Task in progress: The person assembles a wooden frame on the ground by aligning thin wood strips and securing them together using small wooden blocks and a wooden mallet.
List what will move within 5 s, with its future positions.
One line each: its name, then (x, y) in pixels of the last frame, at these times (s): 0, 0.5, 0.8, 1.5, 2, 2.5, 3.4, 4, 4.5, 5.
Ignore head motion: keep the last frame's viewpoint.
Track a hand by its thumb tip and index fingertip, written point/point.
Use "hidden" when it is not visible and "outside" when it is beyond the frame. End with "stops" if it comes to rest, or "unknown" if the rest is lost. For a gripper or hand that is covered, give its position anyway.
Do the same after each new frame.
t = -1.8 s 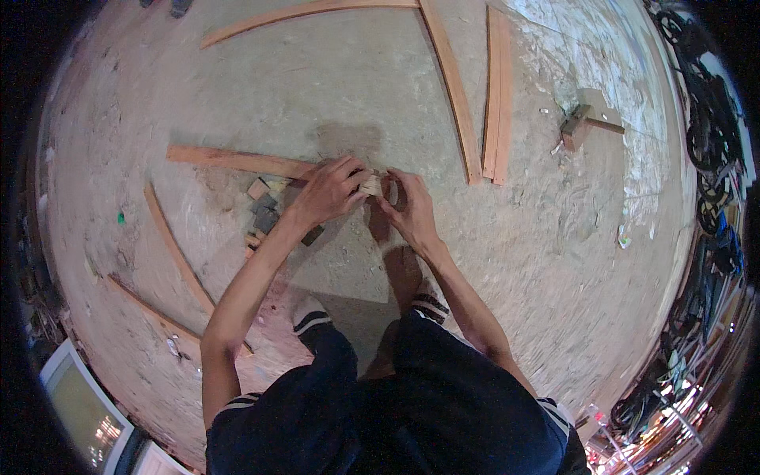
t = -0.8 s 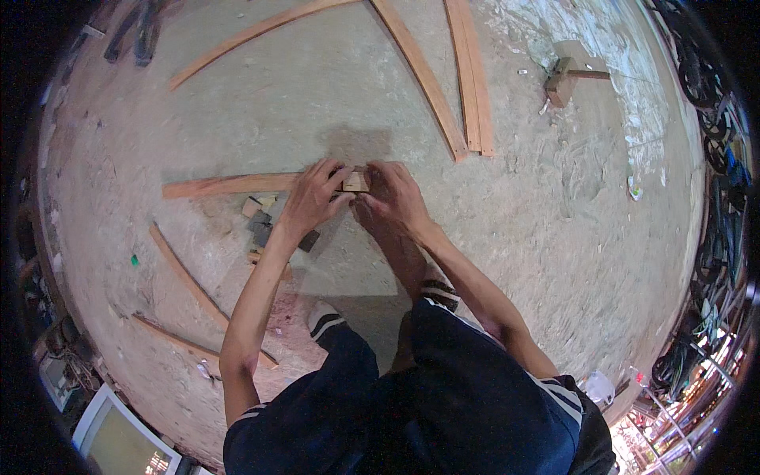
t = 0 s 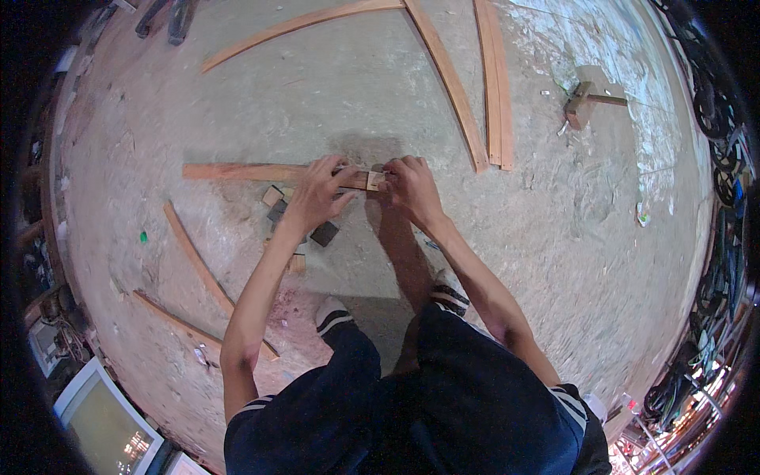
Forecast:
thin wood strip with nail holes: (278, 172) (279, 172) (278, 177) (284, 174) (284, 175) (285, 174) (288, 181) stops
small pale wooden block: (375, 180) (377, 178) (377, 184) (393, 177) (395, 179) (396, 181) (393, 190) hidden hidden hidden
left hand: (352, 192)/(354, 168) (365, 188)/(368, 167) (359, 191)/(365, 172) (380, 184)/(385, 173) (378, 184)/(387, 173) (376, 185)/(385, 174) (380, 194)/(384, 178) (379, 196)/(383, 175) (376, 197)/(378, 187) (385, 198)/(388, 187)
right hand: (388, 185)/(388, 170) (390, 184)/(388, 169) (392, 195)/(389, 179) (400, 184)/(396, 169) (403, 185)/(399, 172) (404, 189)/(400, 174) (401, 199)/(401, 190) (401, 205)/(399, 178) (401, 205)/(399, 179) (407, 199)/(403, 178)

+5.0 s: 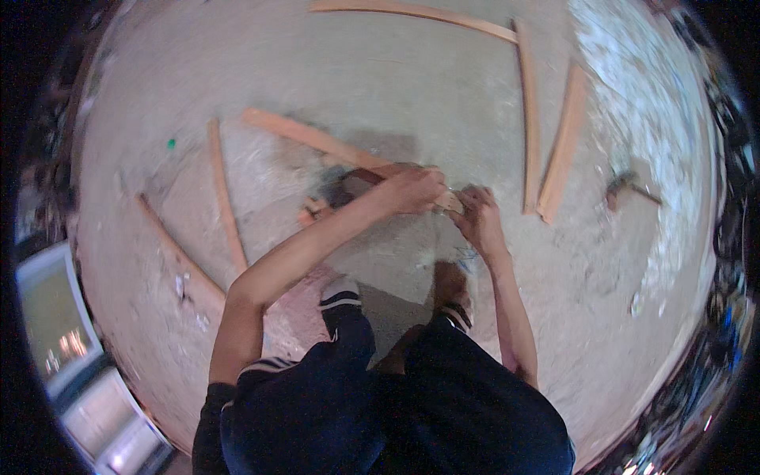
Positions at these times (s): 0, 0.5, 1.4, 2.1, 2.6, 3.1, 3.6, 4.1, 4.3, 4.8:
thin wood strip with nail holes: (346, 152) (336, 145) (343, 152) (341, 158) (349, 140) (352, 144) (345, 148) (338, 160) (336, 163) (329, 160)
small tan wooden block: hidden hidden (307, 219) (347, 251) (386, 237) (433, 202) hidden hidden hidden hidden
left hand: (432, 204)/(438, 195) (399, 207)/(409, 184) (316, 226)/(310, 206) (353, 260)/(346, 240) (384, 249)/(376, 225) (429, 209)/(429, 193) (401, 187)/(413, 168) (389, 192)/(404, 173) (389, 194)/(403, 172) (381, 191)/(398, 172)
right hand: (454, 213)/(458, 193) (460, 215)/(469, 187) (411, 257)/(406, 238) (435, 226)/(436, 205) (443, 198)/(449, 175) (449, 196)/(452, 175) (436, 207)/(443, 180) (438, 216)/(449, 194) (435, 214)/(447, 194) (432, 213)/(442, 195)

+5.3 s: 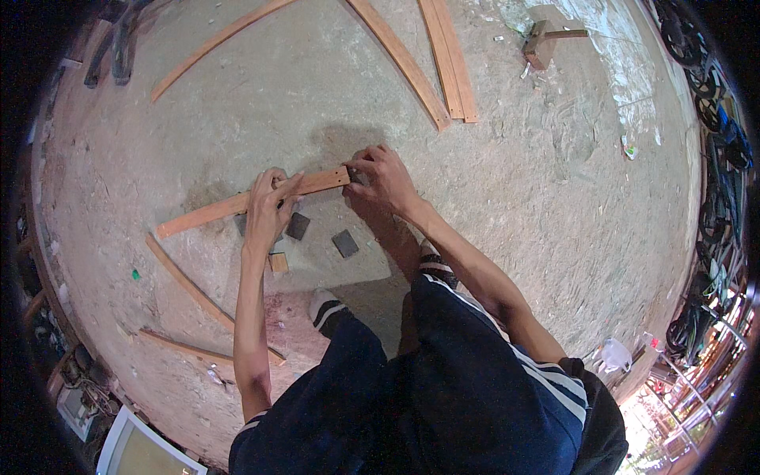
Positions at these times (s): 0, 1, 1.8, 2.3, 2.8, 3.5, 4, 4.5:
thin wood strip with nail holes: (243, 203) (244, 198) (242, 198) (241, 200) (244, 200) (243, 200) (242, 198) (252, 186)
left hand: (297, 198)/(301, 172) (297, 192)/(303, 170) (295, 197)/(301, 170) (296, 194)/(302, 170) (295, 195)/(304, 169) (298, 195)/(304, 170) (281, 204)/(269, 178) (292, 265)/(272, 260)
right hand: (354, 187)/(348, 165) (353, 188)/(349, 163) (350, 187)/(350, 164) (353, 187)/(350, 164) (354, 188)/(353, 163) (353, 187)/(350, 163) (367, 178)/(362, 150) (365, 188)/(361, 175)

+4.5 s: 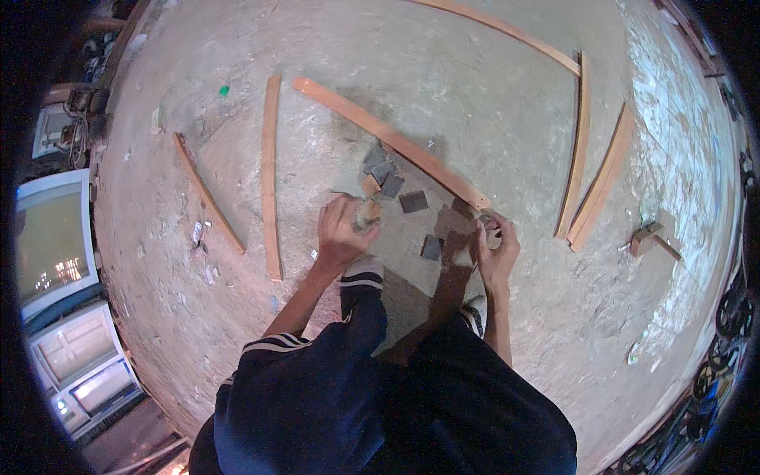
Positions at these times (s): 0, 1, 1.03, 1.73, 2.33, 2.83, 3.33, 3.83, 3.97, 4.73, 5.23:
small tan wooden block: (369, 213) (286, 113) (288, 112) (294, 94) (293, 96) hidden hidden hidden hidden hidden hidden
left hand: (369, 220)/(362, 202) (291, 118)/(281, 110) (292, 118)/(283, 109) (292, 102)/(285, 91) (297, 98)/(291, 86) (298, 83)/(297, 86) (299, 85)/(300, 83) (292, 87)/(292, 88) (296, 86)/(295, 87) (278, 99)/(277, 100) (285, 258)/(262, 242)
right hand: (481, 225)/(488, 214) (399, 105)/(391, 84) (387, 106)/(382, 84) (337, 111)/(344, 96) (337, 112)/(341, 93) (334, 115)/(339, 98) (336, 116)/(340, 97) (332, 103)/(347, 79) (340, 95)/(354, 73) (380, 76)/(387, 56) (527, 200)/(501, 170)

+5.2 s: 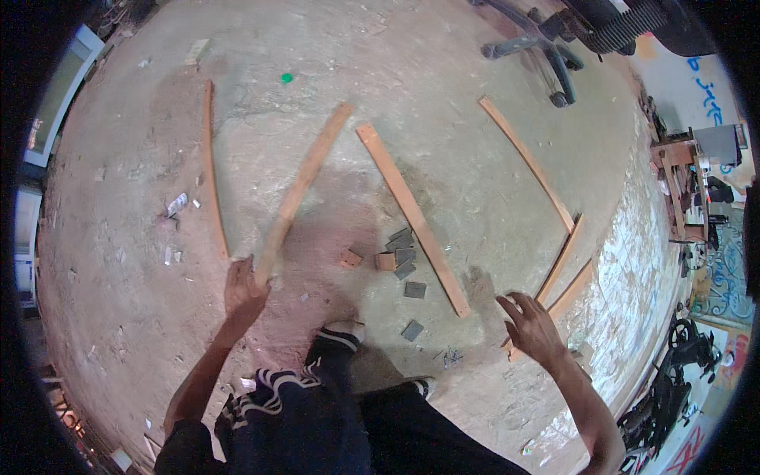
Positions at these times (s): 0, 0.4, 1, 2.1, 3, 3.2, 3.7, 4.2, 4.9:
thin wood strip with nail holes: (296, 192) (303, 189) (297, 192) (433, 109) (420, 58) (405, 61) (400, 69) (401, 65) (404, 71)
thin wood strip: (551, 280) (551, 280) (551, 280) (549, 272) (544, 296) stops
left hand: (268, 283)/(251, 256) (272, 274)/(259, 258) (258, 263)/(250, 252) (360, 159)/(357, 153) (356, 99)/(347, 90) (348, 96)/(340, 88) (331, 158)/(333, 135) (327, 99)/(318, 87) (320, 111)/(321, 105)
right hand: (508, 323)/(502, 298) (501, 358)/(507, 335) (453, 349)/(457, 332) (514, 317)/(522, 321) (502, 336)/(509, 343) (503, 339)/(513, 339) (468, 337)/(476, 330) (457, 343)/(462, 333) (463, 349)/(471, 343)

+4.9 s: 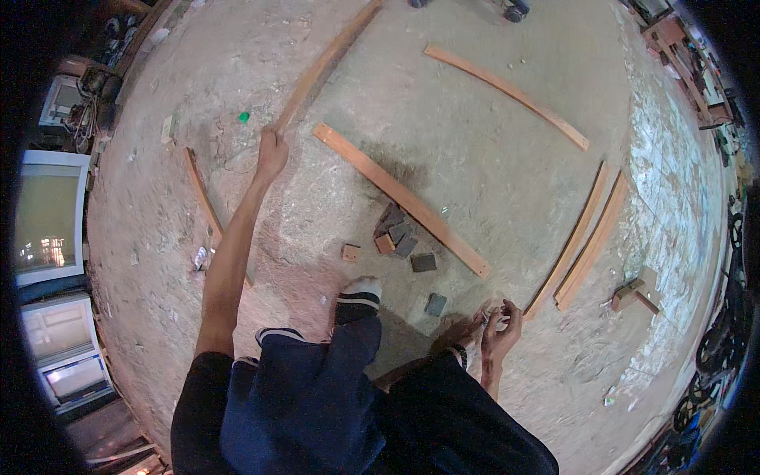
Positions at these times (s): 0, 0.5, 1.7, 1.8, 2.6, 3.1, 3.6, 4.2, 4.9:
thin wood strip with nail holes: (324, 63) (362, 143) (412, 46) (420, 45) (389, 70) (385, 80) (370, 77) stops
left hand: (279, 133)/(279, 126) (281, 219)/(277, 194) (298, 127)/(299, 90) (292, 133)/(296, 108) (316, 167)/(302, 160) (328, 161)/(307, 152) (334, 151)/(311, 140) (334, 147)/(317, 134) (333, 148)/(317, 137)
right hand: (498, 310)/(505, 301) (506, 234)/(502, 187) (390, 75)/(367, 64) (394, 81)/(370, 70) (374, 113)/(351, 105) (372, 124)/(349, 117) (368, 121)/(344, 113) stops

